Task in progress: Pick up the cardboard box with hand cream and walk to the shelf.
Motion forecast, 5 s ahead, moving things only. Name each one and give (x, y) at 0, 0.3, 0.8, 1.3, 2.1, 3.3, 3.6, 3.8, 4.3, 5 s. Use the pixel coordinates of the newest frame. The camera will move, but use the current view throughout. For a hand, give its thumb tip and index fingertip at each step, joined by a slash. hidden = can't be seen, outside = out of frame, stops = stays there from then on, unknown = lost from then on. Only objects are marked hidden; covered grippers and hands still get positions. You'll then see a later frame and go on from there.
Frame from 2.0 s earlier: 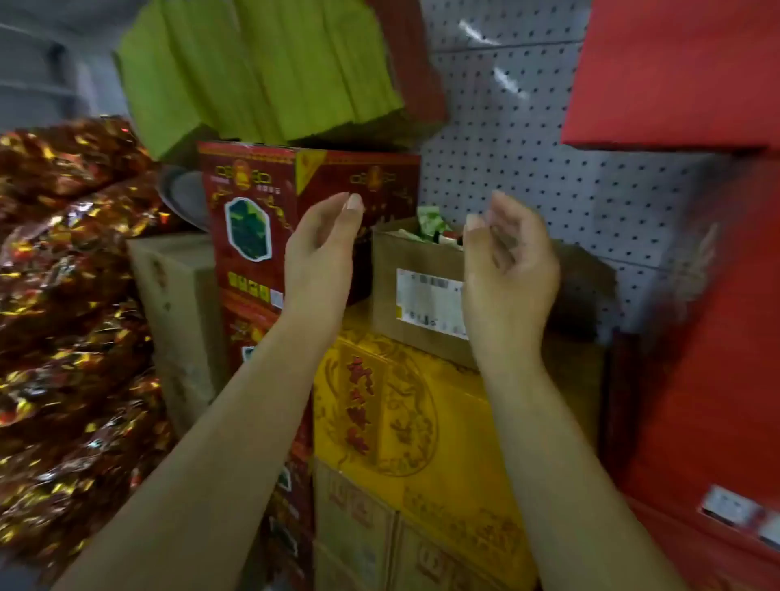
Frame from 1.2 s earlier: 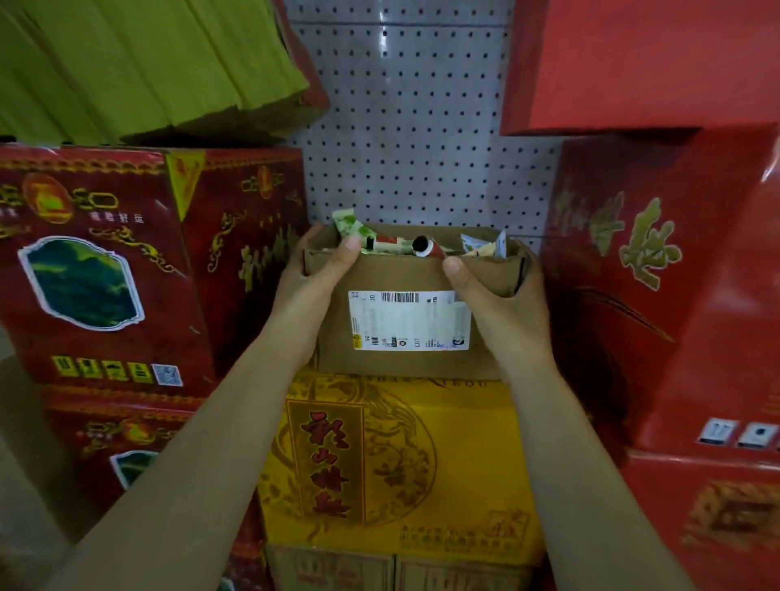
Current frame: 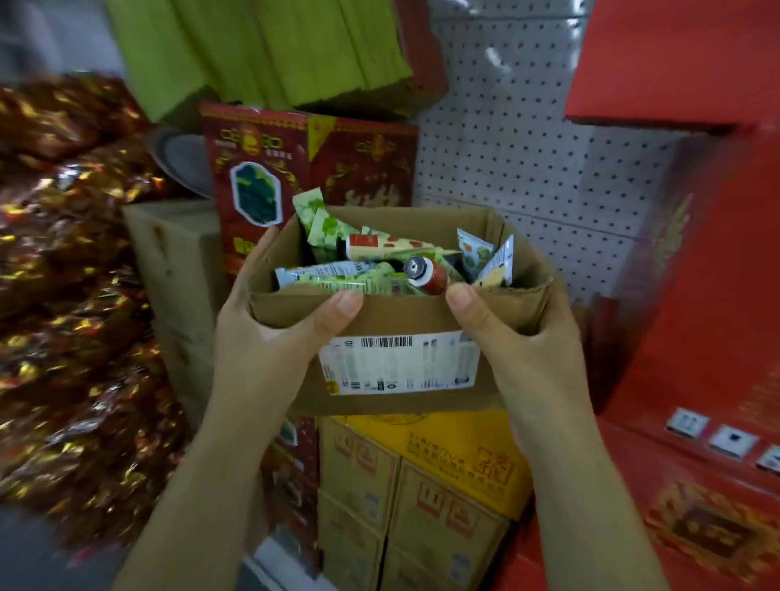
small open cardboard box of hand cream: (400, 314) (177, 432) outside hidden hidden hidden hidden hidden hidden hidden
left hand: (364, 300)/(296, 224) (113, 422)/outside unknown
right hand: (449, 284)/(502, 237) (253, 388)/(318, 285) outside unknown

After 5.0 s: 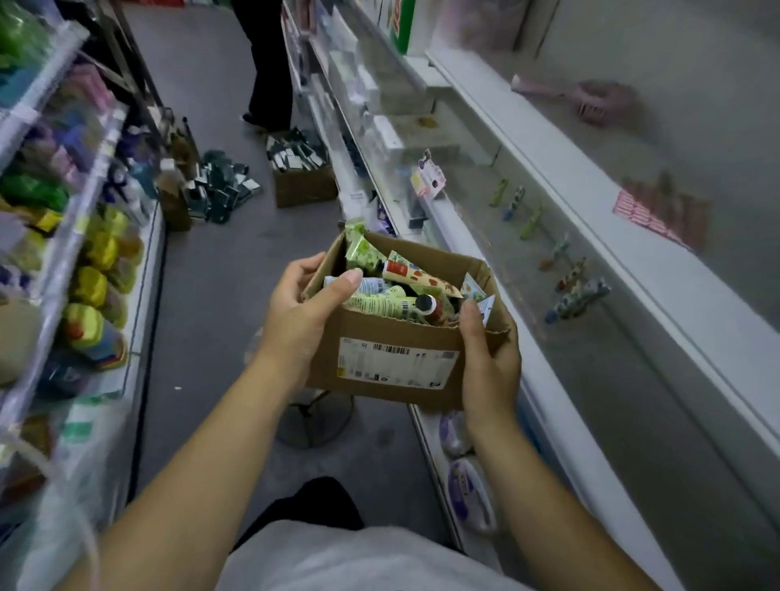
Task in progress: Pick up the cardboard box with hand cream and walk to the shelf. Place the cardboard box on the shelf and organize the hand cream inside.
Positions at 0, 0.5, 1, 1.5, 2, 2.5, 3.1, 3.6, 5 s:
small open cardboard box of hand cream: (400, 323) (456, 263) (545, 409) outside (716, 569) (733, 587) (773, 570) (752, 527) (672, 435)
left hand: (356, 277)/(337, 263) (453, 233)/(455, 223) (567, 393)/(597, 379) (711, 541)/(745, 533) (712, 552)/(743, 558) (691, 561)/(737, 561) (706, 528)/(770, 524) (689, 498)/(752, 483) (662, 422)/(678, 411)
right hand: (465, 304)/(477, 293) (515, 299)/(531, 306) (603, 521)/(627, 535) outside outside outside (712, 572)/outside (695, 539)/outside (632, 451)/(666, 560)

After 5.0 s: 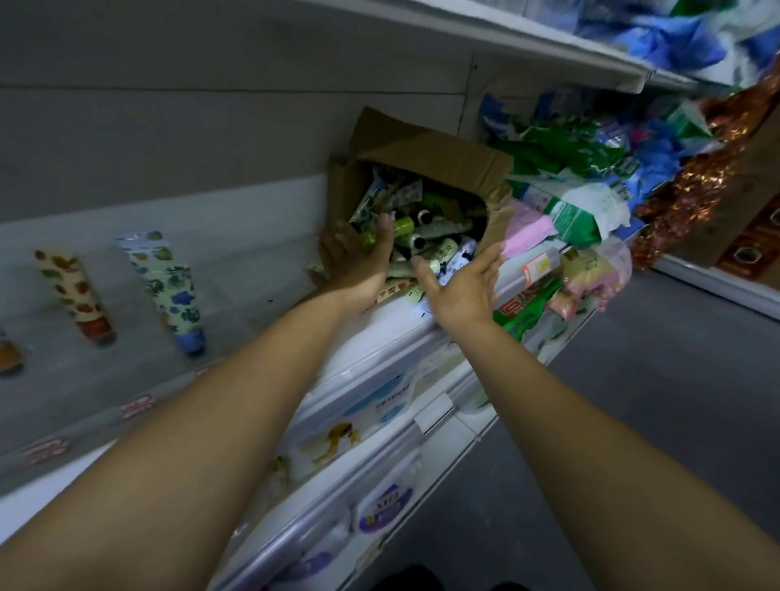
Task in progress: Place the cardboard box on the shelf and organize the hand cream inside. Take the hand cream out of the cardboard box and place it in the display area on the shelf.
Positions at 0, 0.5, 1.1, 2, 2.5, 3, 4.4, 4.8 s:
light blue tube with orange fruit print: hidden hidden hidden (394, 327) (391, 328) (411, 264) outside (12, 301)
cream tube with red fruit print: hidden hidden hidden hidden (324, 269) (353, 272) outside outside
green blueberry-print tube with blue end: hidden hidden hidden hidden (356, 292) (345, 254) outside outside
left hand: (385, 221)/(342, 224) (385, 279)/(372, 292) (356, 279)/(360, 279) (356, 301)/(352, 293) (355, 295)/(330, 272) (330, 245)/(321, 283) unknown
right hand: (414, 257)/(500, 247) (447, 257)/(455, 258) (369, 272)/(387, 250) (450, 259)/(441, 258) (396, 320)/(401, 309) (417, 280)/(427, 280) outside (21, 301)/(42, 331)

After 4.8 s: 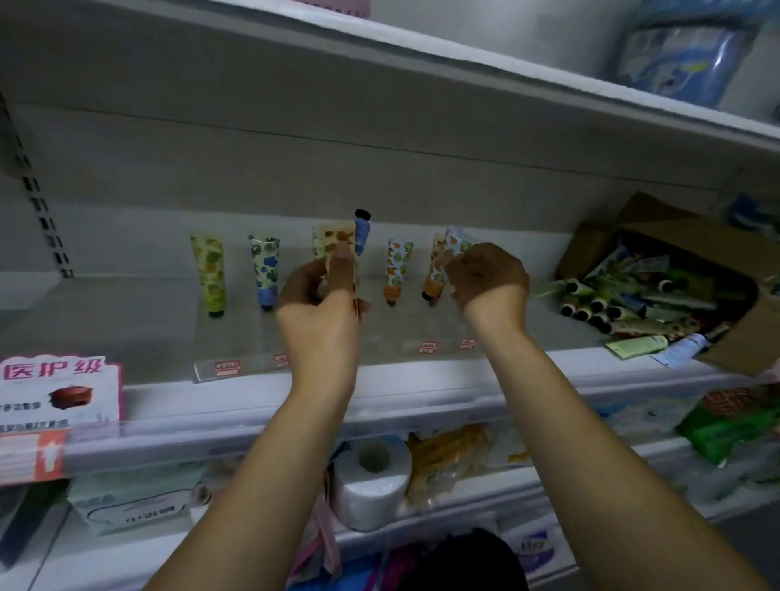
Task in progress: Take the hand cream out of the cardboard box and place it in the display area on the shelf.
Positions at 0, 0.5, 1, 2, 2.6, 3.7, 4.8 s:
light blue tube with orange fruit print: (444, 262) (424, 265) (419, 269) (419, 268) (427, 254) stops
cream tube with red fruit print: (335, 250) (351, 234) (352, 238) (350, 240) (373, 248) (428, 269) (442, 277)
green blueberry-print tube with blue end: (360, 234) (369, 224) (370, 228) (370, 234) (404, 262) (558, 291) (516, 302)
left hand: (338, 248)/(346, 264) (350, 236)/(351, 247) (351, 241)/(353, 252) (348, 245)/(354, 257) (371, 251)/(381, 270) (427, 272)/(436, 293) (439, 279)/(444, 298)
right hand: (447, 263)/(456, 281) (421, 263)/(434, 270) (419, 264)/(427, 270) (436, 255)/(441, 257) (414, 259)/(413, 272) (533, 312)/(547, 313) (499, 321)/(519, 316)

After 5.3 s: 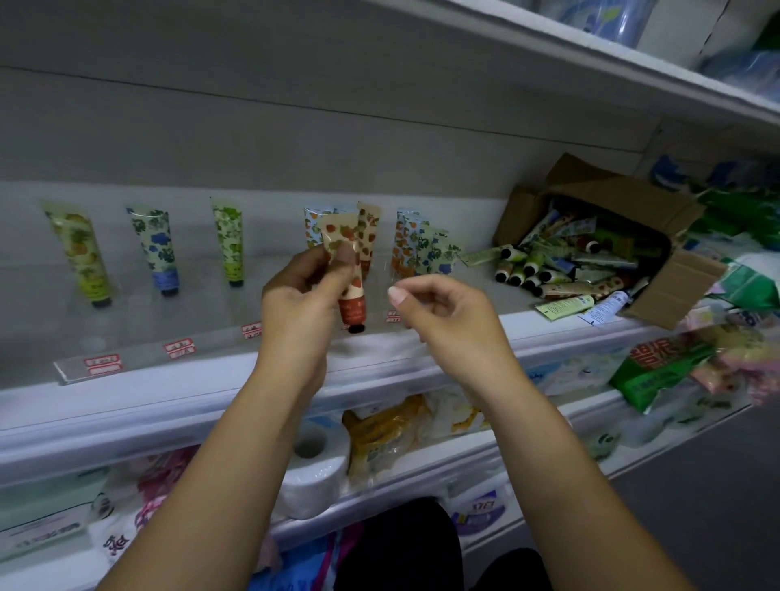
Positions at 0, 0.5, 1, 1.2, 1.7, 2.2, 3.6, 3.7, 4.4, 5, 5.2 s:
cream tube with red fruit print: (346, 271) (358, 280) (369, 288) (381, 251) (397, 229) (385, 237) stops
left hand: (347, 251)/(351, 245) (349, 259)/(349, 250) (374, 264)/(375, 253) (330, 197)/(345, 228) (312, 221)/(321, 260) (314, 221)/(323, 261) (313, 226)/(320, 267) (315, 226)/(322, 267) (524, 259)/(531, 299) (497, 263)/(514, 303) (495, 264)/(512, 304)
right hand: (394, 291)/(392, 288) (360, 296)/(359, 290) (393, 253)/(389, 252) (399, 223)/(396, 221) (419, 190)/(421, 196) (393, 204)/(409, 202) (405, 198)/(397, 206) (406, 189)/(402, 198) (586, 271)/(577, 273) (549, 273)/(544, 264) (524, 277)/(523, 261)

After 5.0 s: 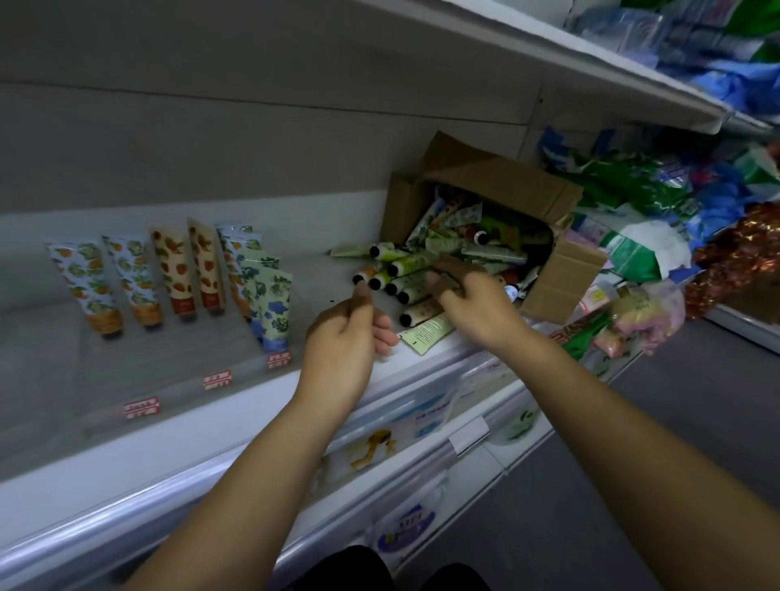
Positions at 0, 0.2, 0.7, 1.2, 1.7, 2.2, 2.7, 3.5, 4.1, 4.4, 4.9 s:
pair of tubes, cream strawberry-print and pale green: (425, 325) (425, 325) (425, 325) (425, 325) (425, 325) (458, 328) (485, 354) outside hidden hidden hidden
yellow-green hand cream tube: hidden hidden hidden (400, 305) (446, 276) (540, 340) (552, 380) outside outside outside outside
green blueberry-print tube with blue end: hidden hidden (385, 296) (399, 289) (447, 245) hidden hidden (299, 505) (258, 525) (155, 447) outside
left hand: (358, 283)/(386, 328) (356, 284)/(385, 329) (342, 282)/(379, 327) (339, 281)/(378, 326) (387, 301)/(392, 315) (462, 346)/(428, 306) (475, 301)/(462, 311) outside/(288, 543) outside/(103, 551) outside unknown
right hand: (432, 280)/(428, 267) (407, 285)/(408, 263) (396, 307)/(383, 283) (390, 305)/(400, 283) (423, 247)/(445, 263) (539, 290)/(530, 330) (563, 321)/(532, 359) (343, 526)/(316, 583) (245, 543)/(274, 501) (135, 452)/(172, 427) outside

